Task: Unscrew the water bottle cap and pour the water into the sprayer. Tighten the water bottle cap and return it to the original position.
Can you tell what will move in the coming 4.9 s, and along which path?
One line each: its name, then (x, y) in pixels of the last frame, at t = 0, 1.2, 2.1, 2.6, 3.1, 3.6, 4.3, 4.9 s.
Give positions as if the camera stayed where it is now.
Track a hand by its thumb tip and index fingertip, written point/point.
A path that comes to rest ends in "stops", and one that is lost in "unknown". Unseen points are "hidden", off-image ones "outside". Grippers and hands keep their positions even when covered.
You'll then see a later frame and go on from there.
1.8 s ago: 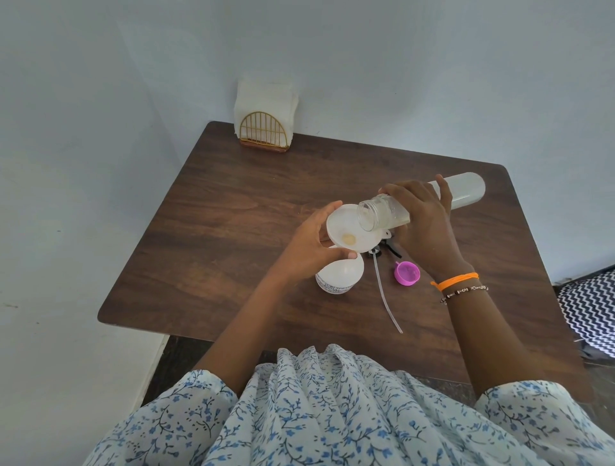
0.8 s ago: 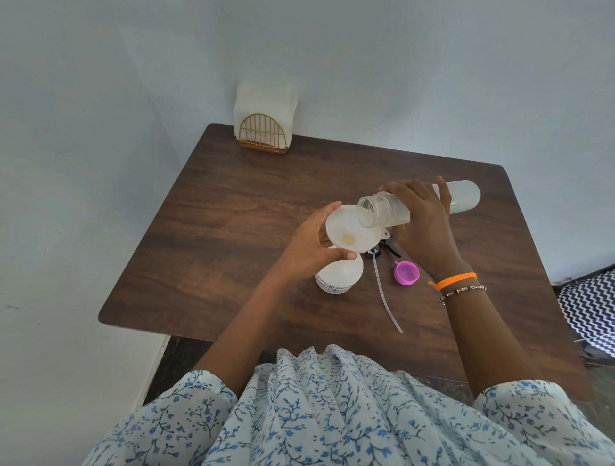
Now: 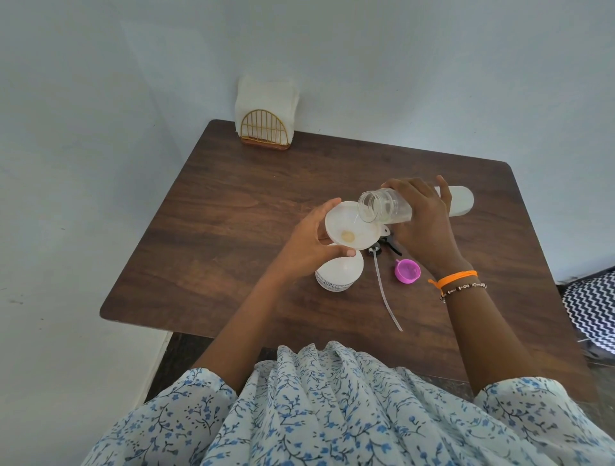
clear water bottle: (417, 204) (414, 205) (411, 194) (414, 176) (400, 128) (381, 135) (370, 151) (371, 135)
purple bottle cap: (407, 271) (407, 271) (407, 271) (407, 271) (407, 271) (407, 271) (415, 206) (404, 56)
left hand: (354, 253)/(338, 203) (356, 250)/(339, 200) (360, 246)/(341, 193) (341, 191)/(337, 170) (399, 160)/(403, 115) (389, 150)/(386, 119) (380, 165)/(375, 134) (381, 143)/(378, 110)
right hand: (387, 220)/(384, 190) (382, 217)/(386, 187) (393, 196)/(412, 173) (397, 170)/(420, 149) (387, 112)/(412, 97) (406, 209)/(406, 208) (407, 209)/(418, 195) (397, 76)/(413, 56)

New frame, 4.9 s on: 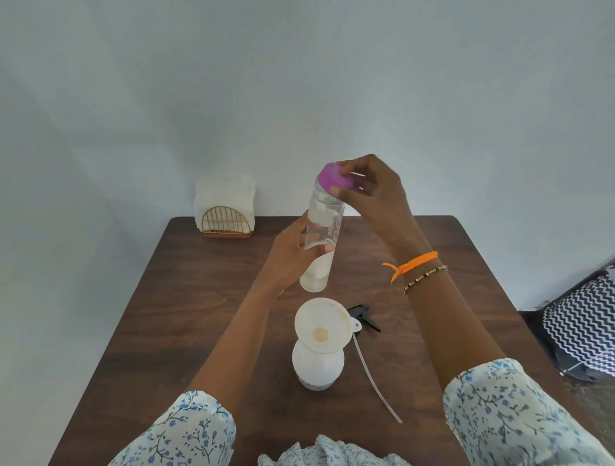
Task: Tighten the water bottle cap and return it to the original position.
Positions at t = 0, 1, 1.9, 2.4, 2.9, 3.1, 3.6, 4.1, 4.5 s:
clear water bottle: (323, 234) (332, 159) (333, 167) (338, 173) (331, 171) (335, 172) (333, 173) (324, 171) (328, 174)
purple bottle cap: (335, 178) (351, 64) (344, 71) (355, 67) (347, 81) (347, 78) (347, 80) (340, 89) (340, 88)
left hand: (334, 241)/(325, 211) (343, 151)/(327, 111) (341, 157)/(329, 119) (340, 165)/(337, 131) (343, 160)/(329, 122) (345, 161)/(331, 122) (341, 165)/(333, 129) (339, 162)/(322, 124) (342, 165)/(324, 128)
right hand: (333, 191)/(343, 174) (324, 74)/(354, 51) (357, 60)/(342, 52) (371, 33)/(334, 43) (395, 33)/(386, 46) (360, 83)/(351, 61) (355, 73)/(338, 66) (361, 80)/(355, 62) (359, 97)/(348, 75)

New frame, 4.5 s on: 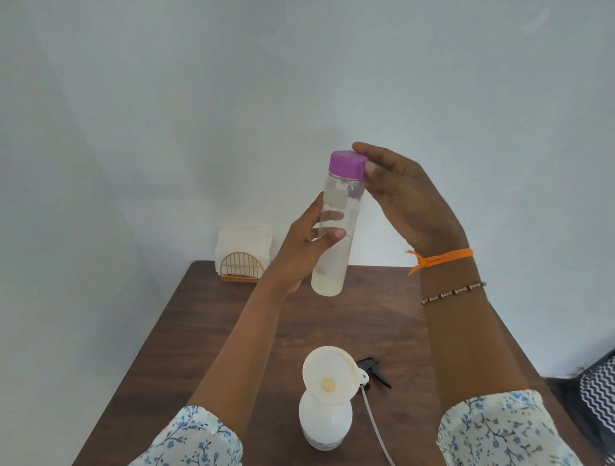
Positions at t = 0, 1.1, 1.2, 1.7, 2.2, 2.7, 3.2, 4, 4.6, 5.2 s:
clear water bottle: (337, 231) (340, 230) (341, 232) (340, 233) (331, 237) (308, 244) (298, 250) stops
purple bottle cap: (348, 164) (351, 165) (350, 167) (346, 169) (343, 187) (313, 214) (299, 225) (294, 225) stops
left hand: (349, 223)/(335, 192) (350, 222)/(339, 189) (351, 225)/(339, 193) (347, 228)/(341, 197) (338, 239)/(321, 209) (287, 267)/(282, 259) (282, 281)/(280, 274) (286, 289)/(284, 281) (296, 288)/(295, 278) (313, 355)/(317, 346)
right hand: (363, 170)/(355, 152) (350, 168)/(364, 139) (342, 170)/(356, 138) (328, 171)/(336, 155) (323, 215)/(328, 197) (299, 234)/(311, 222) (289, 244)/(300, 236) (287, 245)/(297, 234) (301, 269)/(309, 259) (344, 346)/(338, 336)

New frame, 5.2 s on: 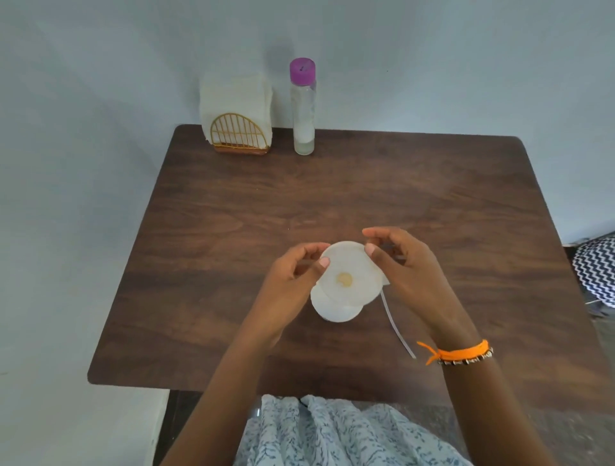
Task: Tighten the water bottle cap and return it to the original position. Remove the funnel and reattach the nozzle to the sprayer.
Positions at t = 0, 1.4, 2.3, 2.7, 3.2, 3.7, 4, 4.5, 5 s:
white plastic funnel: (350, 273) (346, 271) (349, 271) (348, 268) (371, 250) (376, 198) (356, 151) (340, 141) (340, 140)
left hand: (329, 255)/(334, 244) (348, 288)/(331, 260) (348, 290)/(332, 260) (350, 293)/(334, 261) (342, 292)/(333, 261) (336, 239)/(344, 234) (331, 206)/(339, 200) stops
right hand: (367, 245)/(360, 232) (366, 263)/(365, 247) (366, 261)/(363, 249) (370, 256)/(365, 244) (391, 250)/(384, 239) (389, 210)/(386, 202) (374, 163)/(375, 153) (356, 147)/(355, 140) (354, 146)/(355, 140)

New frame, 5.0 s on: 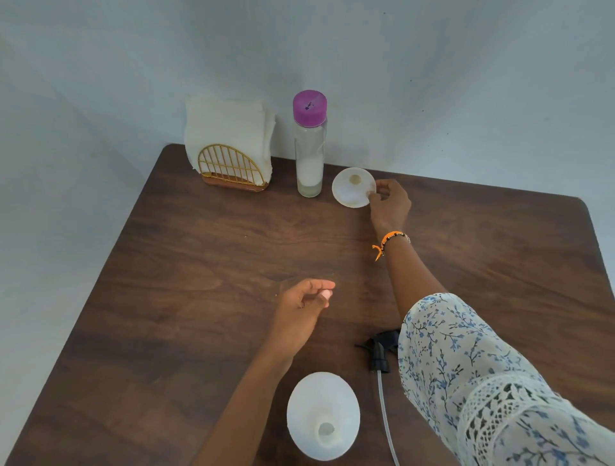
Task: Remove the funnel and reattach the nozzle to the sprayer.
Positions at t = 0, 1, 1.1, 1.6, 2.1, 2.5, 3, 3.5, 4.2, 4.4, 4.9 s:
black spray nozzle with tube: (381, 347) (379, 338) (378, 337) (385, 332) (432, 305) (388, 306) (332, 361) (337, 355) (335, 358) (340, 368) (344, 371)
left hand: (329, 287)/(338, 281) (316, 393)/(334, 401) (317, 406)/(335, 414) (329, 449)/(324, 415) (330, 441)/(326, 418) (328, 439)/(325, 419) (328, 438)/(324, 413) (332, 437)/(326, 405) (334, 445)/(327, 420) (329, 436)/(327, 425) (319, 429)/(326, 407)
right hand: (371, 194)/(372, 187) (374, 360)/(393, 361) (367, 363)/(391, 362) (383, 370)/(386, 370) (426, 432)/(436, 392) (375, 426)/(392, 392) (327, 453)/(334, 426) (332, 433)/(332, 404) (330, 433)/(322, 403) (318, 445)/(327, 427) (297, 461)/(334, 433)

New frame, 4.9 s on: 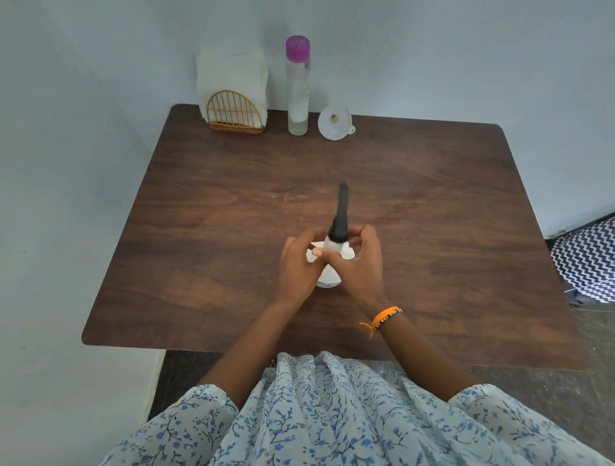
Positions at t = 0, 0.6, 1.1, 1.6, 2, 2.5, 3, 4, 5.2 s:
black spray nozzle with tube: (340, 216) (338, 215) (340, 226) (342, 225) (342, 226) (343, 230) (342, 229) (351, 222) (354, 222)
left hand: (328, 250)/(331, 231) (338, 253)/(329, 234) (338, 252)/(330, 233) (329, 250)/(332, 230) (329, 246)/(332, 230) (329, 254)/(322, 237) (333, 253)/(322, 237) (335, 251)/(332, 234) (343, 255)/(345, 228)
right hand: (317, 247)/(339, 234) (339, 239)/(338, 221) (335, 248)/(333, 230) (319, 246)/(339, 238) (330, 241)/(327, 226) (323, 247)/(337, 242) (325, 249)/(336, 234) (336, 245)/(339, 230) (343, 245)/(336, 229)

